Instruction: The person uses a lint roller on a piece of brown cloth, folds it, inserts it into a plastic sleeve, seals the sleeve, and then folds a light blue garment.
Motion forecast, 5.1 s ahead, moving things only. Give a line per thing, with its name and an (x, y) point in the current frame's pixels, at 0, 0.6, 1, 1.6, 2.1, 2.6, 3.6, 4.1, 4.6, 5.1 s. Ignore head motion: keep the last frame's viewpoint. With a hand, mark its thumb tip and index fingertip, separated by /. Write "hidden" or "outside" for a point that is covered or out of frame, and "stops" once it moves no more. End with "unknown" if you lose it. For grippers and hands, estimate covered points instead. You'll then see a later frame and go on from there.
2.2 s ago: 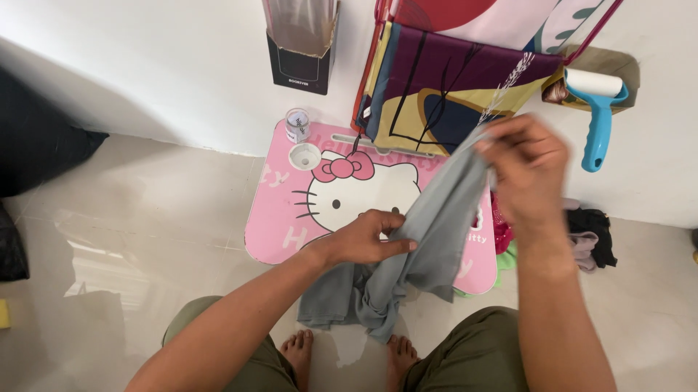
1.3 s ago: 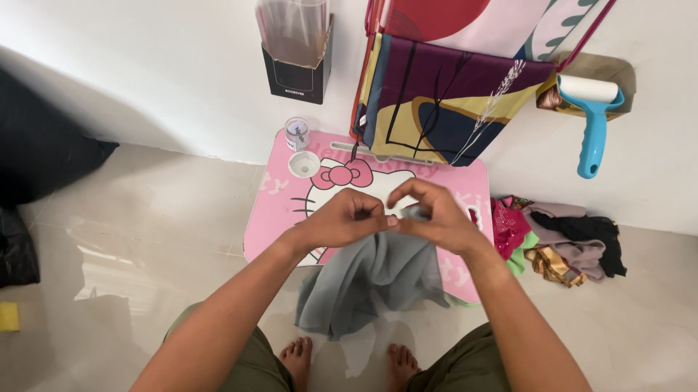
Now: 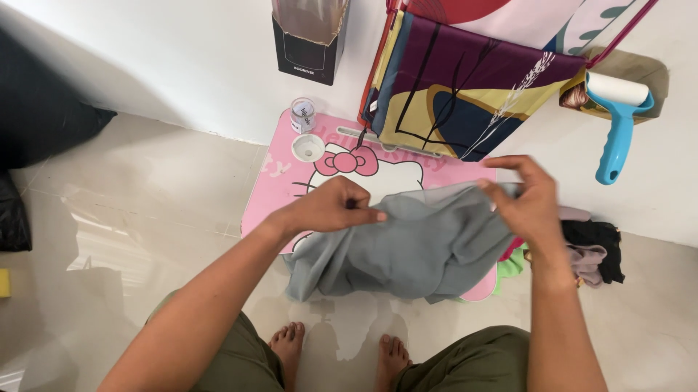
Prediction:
light grey-blue garment: (404, 248) (374, 263) (413, 244) (440, 241) (425, 229) (401, 263) (386, 249) (386, 257) (398, 253) (396, 249)
left hand: (376, 221)/(347, 224) (391, 241)/(363, 235) (377, 242)/(354, 241) (373, 261)/(356, 253) (339, 206)/(327, 207) (381, 243)/(371, 246) (369, 195)/(374, 187) (391, 213)/(390, 187) (389, 204)/(413, 178) (381, 194)/(389, 179)
right hand: (479, 185)/(489, 163) (400, 214)/(404, 205) (484, 174)/(491, 169) (547, 161)/(551, 158) (566, 166)/(569, 162) (410, 221)/(405, 182) (417, 206)/(417, 200) (413, 202)/(413, 200) (427, 186)/(429, 181) (429, 184)/(429, 180)

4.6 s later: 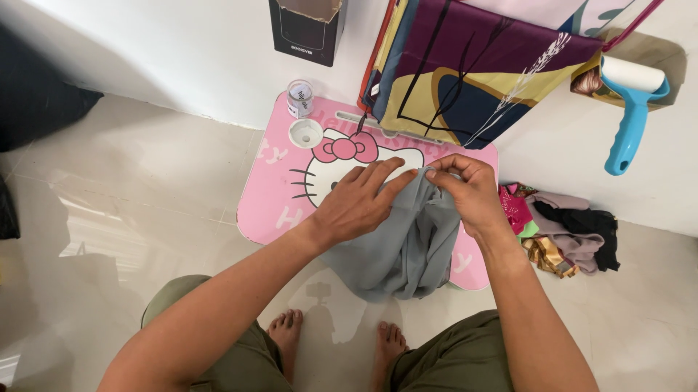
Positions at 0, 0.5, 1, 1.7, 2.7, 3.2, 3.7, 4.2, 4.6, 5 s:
light grey-blue garment: (398, 245) (396, 241) (398, 247) (397, 242) (394, 242) (384, 256) (382, 246) stops
left hand: (389, 194)/(415, 167) (381, 184)/(391, 169) (395, 194)/(402, 191) (387, 183)/(398, 175) (367, 166)/(372, 154) (405, 215)/(412, 202) (388, 192)/(393, 187) (388, 192)/(393, 188) (384, 185)/(388, 172) (388, 174)/(391, 172)
right hand: (429, 176)/(431, 171) (430, 174)/(431, 169) (428, 184)/(424, 180) (432, 185)/(430, 178) (459, 189)/(455, 155) (400, 213)/(404, 158) (415, 203)/(415, 169) (416, 194)/(421, 175) (425, 183)/(428, 175) (403, 186)/(406, 172)

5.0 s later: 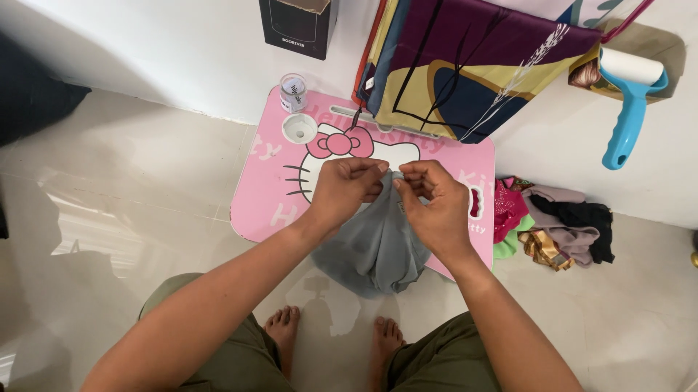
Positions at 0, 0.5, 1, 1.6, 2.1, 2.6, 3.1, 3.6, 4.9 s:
left hand: (383, 170)/(385, 168) (389, 179)/(388, 167) (386, 177)/(385, 172) (389, 174)/(389, 177) (387, 175)/(388, 177) (384, 173)/(388, 179) (390, 183)/(391, 173) stops

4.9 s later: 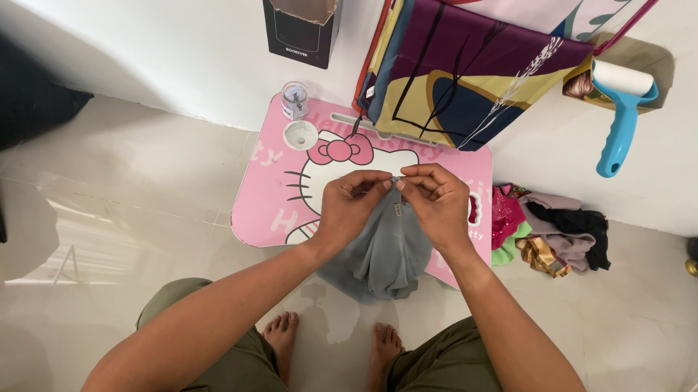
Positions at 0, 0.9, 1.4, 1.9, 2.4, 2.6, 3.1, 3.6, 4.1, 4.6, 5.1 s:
light grey-blue garment: (380, 248) (379, 251) (378, 252) (378, 249) (379, 250) (379, 249) (378, 252) (377, 255) (429, 245) (462, 258) (427, 255)
left hand: (390, 185)/(390, 177) (392, 190)/(391, 183) (389, 192)/(390, 181) (390, 187)/(391, 178) (392, 184)/(392, 177) (392, 189)/(391, 184) (390, 192)/(392, 184) (398, 201)/(396, 191) (392, 278)/(371, 268) (300, 277)/(299, 263) (284, 207)/(273, 203)
right hand: (400, 184)/(404, 172) (402, 185)/(405, 173) (403, 189)/(404, 177) (410, 181)/(413, 171) (406, 184)/(408, 177) (407, 185)/(409, 178) (398, 193)/(404, 179) (405, 194)/(409, 180) (540, 195)/(570, 171) outside (690, 202)/outside

